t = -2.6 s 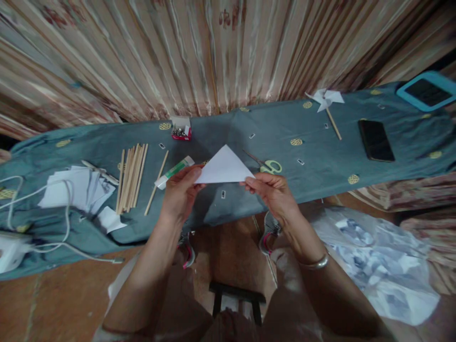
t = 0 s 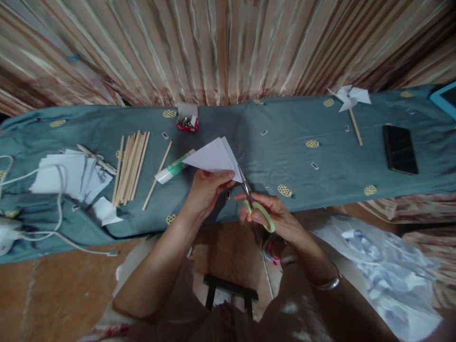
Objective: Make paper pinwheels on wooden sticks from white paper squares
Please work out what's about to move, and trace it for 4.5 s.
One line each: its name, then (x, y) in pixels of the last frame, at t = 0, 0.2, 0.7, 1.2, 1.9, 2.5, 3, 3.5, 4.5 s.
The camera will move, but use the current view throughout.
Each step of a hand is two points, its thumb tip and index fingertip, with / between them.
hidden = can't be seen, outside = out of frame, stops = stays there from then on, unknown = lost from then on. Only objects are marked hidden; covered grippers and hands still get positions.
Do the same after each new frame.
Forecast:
white paper square: (215, 158) (217, 160) (217, 161) (216, 160) (224, 161) (232, 162) (245, 164) (257, 164) (261, 166)
green-handled scissors: (249, 198) (250, 200) (248, 202) (247, 198) (250, 193) (256, 191) (269, 189) (281, 184) (285, 185)
left hand: (238, 173)/(230, 169) (241, 176)/(232, 171) (239, 178)/(233, 173) (239, 173)/(232, 168) (241, 169)/(235, 163) (249, 172)/(242, 167) (263, 174)/(255, 169) (274, 174)/(267, 170) (277, 176)/(270, 174)
right hand: (248, 213)/(234, 205) (250, 217)/(234, 206) (244, 219)/(234, 207) (240, 217)/(234, 205) (242, 210)/(236, 201) (249, 205)/(241, 201) (259, 200)/(255, 202) (270, 193)/(269, 202) (269, 194)/(272, 204)

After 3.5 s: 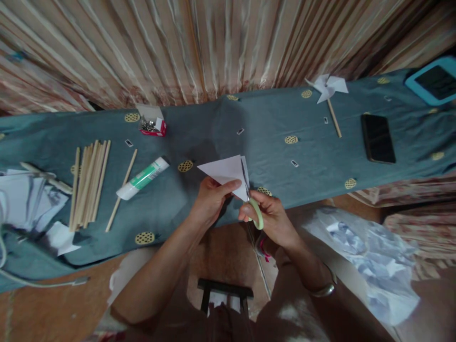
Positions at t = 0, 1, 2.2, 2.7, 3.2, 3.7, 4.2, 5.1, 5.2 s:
white paper square: (227, 172) (232, 174) (203, 182) (201, 194) (196, 196) (197, 197) (195, 193) (216, 195) (219, 190)
green-handled scissors: (249, 196) (254, 196) (264, 160) (272, 169) (283, 169) stops
thin white paper strip: hidden hidden (253, 164) (253, 164) (258, 157) (259, 146) stops
left hand: (244, 182)/(239, 176) (249, 184)/(244, 181) (220, 192)/(211, 185) (218, 206)/(210, 202) (212, 207)/(208, 183) (214, 209)/(209, 185) (188, 193)/(200, 179) (215, 200)/(206, 175) (213, 199)/(193, 164)
right hand: (239, 206)/(243, 212) (240, 206)/(247, 214) (270, 173)/(272, 165) (280, 177)/(277, 169) (253, 172)/(250, 167) (273, 167)/(269, 159) (231, 167)/(227, 160) (224, 186)/(226, 182) (228, 184)/(232, 168)

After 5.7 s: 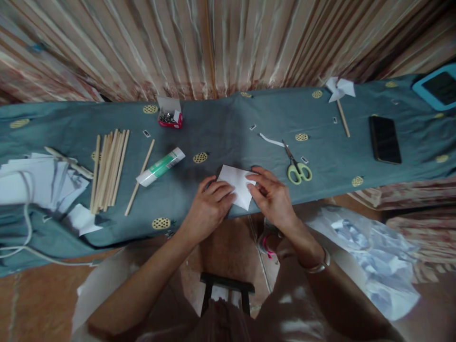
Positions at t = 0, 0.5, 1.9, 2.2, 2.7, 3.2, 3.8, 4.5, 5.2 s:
white paper square: (237, 185) (237, 195) (230, 186) (230, 185) (230, 185) (230, 185) (232, 189) (230, 192) (233, 191)
left hand: (232, 202)/(240, 201) (230, 211)/(234, 207) (233, 218)/(242, 200) (234, 219)/(239, 199) (234, 220)/(239, 197) (235, 222)/(238, 197) (225, 223)/(229, 200) (203, 231)/(209, 210) (225, 200)/(222, 210)
right hand: (252, 185)/(245, 178) (251, 207)/(242, 203) (240, 186)/(241, 192) (239, 184)/(241, 191) (238, 184)/(241, 191) (239, 185)/(240, 190) (247, 193)/(246, 183) (253, 192)/(248, 182) (250, 196)/(249, 195)

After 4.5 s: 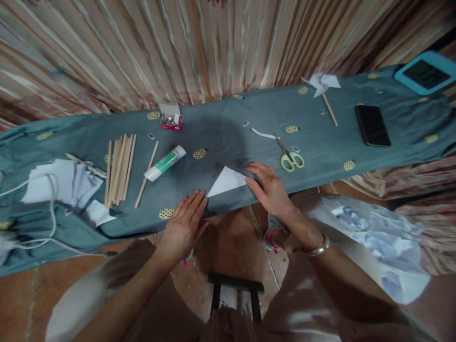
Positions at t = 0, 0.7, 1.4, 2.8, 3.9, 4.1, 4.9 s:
white paper square: (227, 181) (229, 178) (233, 168) (195, 150) (202, 152) stops
green-handled scissors: (286, 154) (286, 154) (284, 152) (226, 186) (228, 187) stops
left hand: (205, 219)/(209, 199) (221, 183)/(220, 196) (223, 172)/(220, 176) (187, 156)/(187, 159) (194, 159)/(192, 162) stops
right hand: (248, 179)/(244, 172) (245, 181)/(244, 181) (290, 159)/(292, 153) (230, 199)/(218, 192) (233, 199)/(220, 193) (232, 199)/(220, 193) (228, 202)/(219, 195)

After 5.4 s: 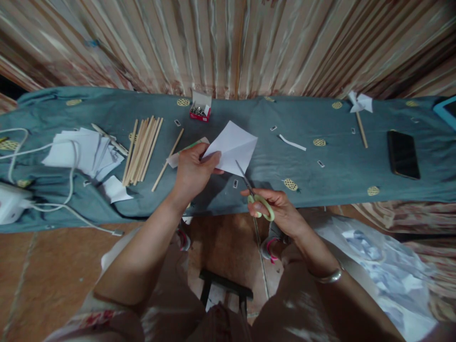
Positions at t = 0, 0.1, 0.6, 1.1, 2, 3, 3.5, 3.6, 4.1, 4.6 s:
white paper square: (232, 148) (232, 148) (237, 152) (238, 153) (238, 153) (250, 177) (249, 155) (249, 155) (234, 143) (235, 142)
green-handled scissors: (252, 191) (252, 191) (252, 191) (252, 191) (253, 192) (276, 165) (276, 157) (277, 156) (263, 183) (253, 195)
left hand: (223, 154)/(219, 157) (223, 154)/(219, 158) (228, 158)/(224, 160) (229, 160)/(225, 162) (229, 160)/(226, 162) (247, 171)/(240, 174) (260, 174)/(253, 171) (258, 171)/(251, 170) (241, 155)/(235, 155) (243, 158)/(236, 158)
right hand: (250, 206)/(242, 196) (250, 204)/(241, 196) (250, 203)/(241, 196) (251, 202)/(242, 196) (252, 201)/(242, 199) (259, 182)/(265, 167) (253, 169)/(261, 160) (255, 169)/(261, 161) (259, 191)/(250, 187) (249, 210)/(242, 203)

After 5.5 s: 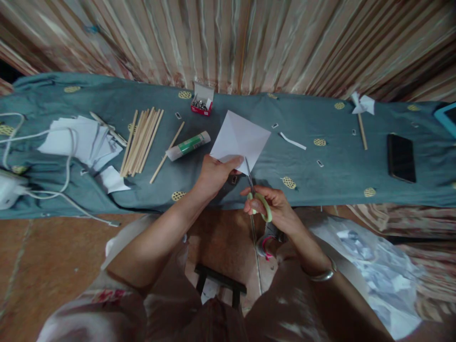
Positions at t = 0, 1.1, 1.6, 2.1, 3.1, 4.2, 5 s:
white paper square: (240, 142) (241, 144) (241, 145) (243, 147) (244, 149) (248, 146) (271, 170)
green-handled scissors: (253, 190) (254, 190) (255, 191) (255, 190) (256, 190) (297, 170) (310, 154)
left hand: (246, 158)/(240, 157) (246, 161)/(241, 162) (246, 162)/(242, 162) (248, 164)/(243, 163) (251, 165)/(246, 164) (248, 160)/(243, 159) (257, 181)/(252, 186)
right hand: (247, 203)/(242, 199) (246, 203)/(244, 199) (246, 204)/(244, 198) (246, 203)/(245, 196) (245, 203)/(247, 197) (282, 177)/(279, 171) (284, 157)/(294, 155)

